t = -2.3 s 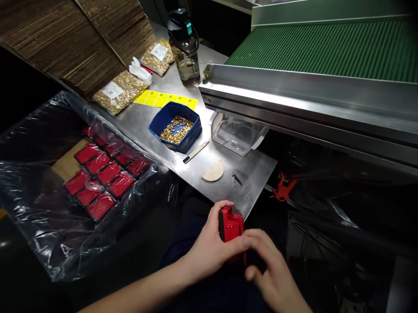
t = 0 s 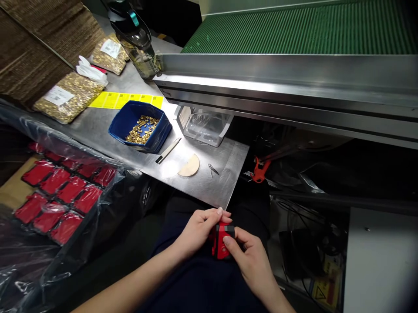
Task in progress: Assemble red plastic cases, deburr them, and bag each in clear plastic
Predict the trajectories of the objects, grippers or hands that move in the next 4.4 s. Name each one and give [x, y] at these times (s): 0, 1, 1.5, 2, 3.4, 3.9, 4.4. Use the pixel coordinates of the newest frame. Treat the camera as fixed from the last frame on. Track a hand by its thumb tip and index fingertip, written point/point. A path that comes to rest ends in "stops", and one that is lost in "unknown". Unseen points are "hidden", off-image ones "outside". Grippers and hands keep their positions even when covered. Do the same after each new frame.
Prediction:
red and black plastic case: [223, 239] [224, 240] [227, 240] [219, 225] [217, 223] [230, 219] [168, 219]
left hand: [222, 210]/[232, 223] [223, 223]/[235, 219] [230, 268]/[243, 222] [220, 207]/[225, 210] [215, 202]/[221, 200] [212, 205]/[220, 197] [153, 208]/[179, 199]
right hand: [224, 236]/[222, 247] [224, 242]/[223, 251] [226, 244]/[222, 248] [223, 243]/[221, 244] [221, 232]/[217, 236] [236, 208]/[229, 203] [200, 198]/[199, 204]

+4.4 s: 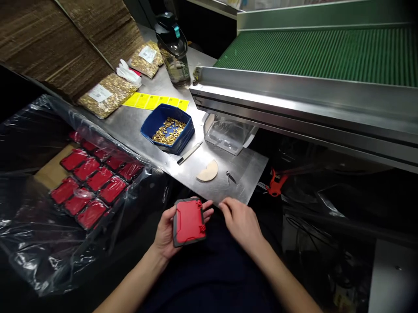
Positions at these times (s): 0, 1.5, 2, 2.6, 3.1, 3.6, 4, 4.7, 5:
red and black plastic case: [189, 221] [203, 253] [203, 254] [203, 254] [200, 254] [200, 250] [189, 237] [169, 235] [177, 237]
beige half-round pad: [208, 171] [222, 247] [221, 252] [216, 261] [215, 259] [217, 253] [202, 169] [195, 161] [195, 161]
orange air blow gun: [277, 183] [277, 183] [277, 183] [277, 183] [277, 183] [277, 183] [277, 183] [272, 202] [225, 245]
left hand: [178, 208]/[200, 202] [207, 218]/[219, 229] [205, 218]/[218, 229] [203, 218]/[216, 228] [201, 218]/[213, 231] [202, 216]/[211, 233] [186, 212]/[201, 218] [165, 220]/[173, 208] [178, 229]/[182, 211]
right hand: [219, 204]/[217, 210] [222, 263]/[224, 263] [223, 263]/[222, 262] [220, 260]/[221, 259] [218, 259]/[221, 257] [218, 256]/[218, 253] [213, 171]/[219, 167] [278, 201]/[264, 189] [240, 249]/[236, 242]

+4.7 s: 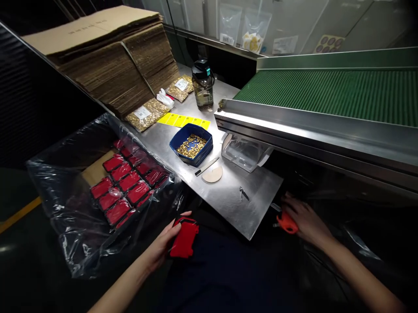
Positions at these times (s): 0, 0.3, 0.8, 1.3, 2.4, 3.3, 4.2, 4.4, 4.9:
red and black plastic case: [184, 238] [194, 242] [217, 250] [214, 234] [233, 195] [236, 194] stops
orange air blow gun: [287, 223] [237, 258] [259, 241] [283, 203] [294, 204] [299, 203] stops
small clear plastic bag: hidden hidden hidden hidden hidden hidden [264, 226] [262, 222] [254, 238]
left hand: [184, 222]/[190, 213] [195, 232]/[198, 217] [208, 269]/[230, 228] [210, 213]/[215, 212] [223, 185]/[220, 181] [257, 138]/[250, 145] [266, 221]/[265, 215] [251, 213]/[261, 215] [239, 235]/[240, 235]
right hand: [295, 223]/[279, 208] [252, 266]/[248, 258] [278, 252]/[279, 255] [292, 207]/[284, 197] [293, 204]/[286, 202] [301, 249]/[294, 243] [261, 210]/[263, 222] [269, 222]/[278, 235] [260, 223]/[266, 236]

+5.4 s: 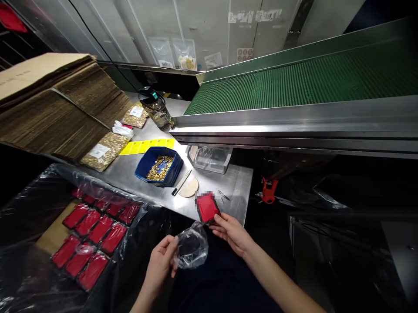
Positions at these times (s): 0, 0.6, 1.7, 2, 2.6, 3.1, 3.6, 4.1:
red and black plastic case: [207, 207] [219, 241] [240, 224] [241, 231] [238, 237] [230, 230] [232, 238] [225, 243]
small clear plastic bag: [192, 246] [211, 223] [231, 208] [232, 221] [230, 228] [226, 226] [228, 238] [226, 241]
left hand: [179, 238]/[176, 252] [208, 219]/[203, 234] [225, 208]/[226, 213] [232, 230]/[233, 238] [226, 239]/[231, 243] [243, 264]/[246, 269] [236, 266]/[235, 216] [232, 265]/[229, 221]
right hand: [214, 215]/[210, 217] [229, 256]/[225, 256] [247, 226]/[243, 226] [244, 236]/[241, 233] [239, 245]/[236, 243] [241, 235]/[232, 231] [240, 237]/[235, 241] [241, 239]/[239, 237]

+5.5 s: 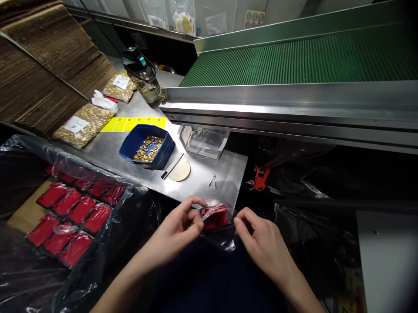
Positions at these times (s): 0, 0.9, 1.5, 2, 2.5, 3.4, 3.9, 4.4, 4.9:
red and black plastic case: [214, 218] [214, 221] [214, 223] [214, 216] [219, 219] [220, 226] [222, 233] [220, 232] [210, 233]
small clear plastic bag: [218, 226] [218, 211] [217, 220] [218, 216] [224, 218] [222, 227] [224, 234] [223, 228] [211, 232]
left hand: [207, 222]/[208, 207] [224, 211]/[224, 215] [206, 241]/[227, 206] [224, 233]/[220, 200] [228, 223]/[226, 220] [226, 251]/[230, 207] [223, 258]/[236, 221] [215, 223]/[220, 208] [200, 201]/[218, 209]
right hand: [236, 222]/[239, 232] [221, 222]/[214, 199] [226, 217]/[219, 222] [230, 214]/[229, 219] [231, 219]/[232, 227] [234, 237]/[235, 245] [240, 243]/[246, 256] [225, 240]/[226, 253] [221, 249]/[229, 262]

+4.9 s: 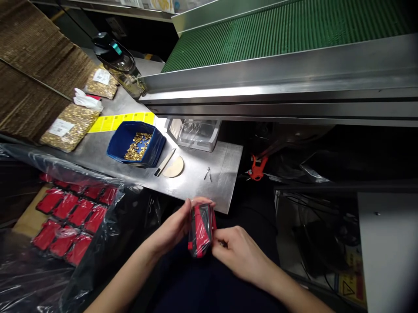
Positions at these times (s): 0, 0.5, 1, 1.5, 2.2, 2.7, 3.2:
red and black plastic case: [202, 230] [219, 207] [211, 217] [213, 229] [218, 231] [214, 230] [216, 226]
small clear plastic bag: [202, 228] [219, 207] [211, 217] [213, 234] [216, 232] [213, 229] [216, 226]
left hand: [189, 198]/[210, 204] [207, 200]/[217, 216] [207, 190]/[220, 202] [205, 206]/[201, 192] [211, 224]/[221, 203] [222, 257]/[218, 204] [218, 239]/[221, 204]
right hand: [214, 244]/[222, 255] [221, 208]/[221, 221] [214, 237]/[219, 243] [227, 216]/[225, 227] [227, 228]/[219, 231] [221, 224]/[220, 229] [215, 231]/[217, 235]

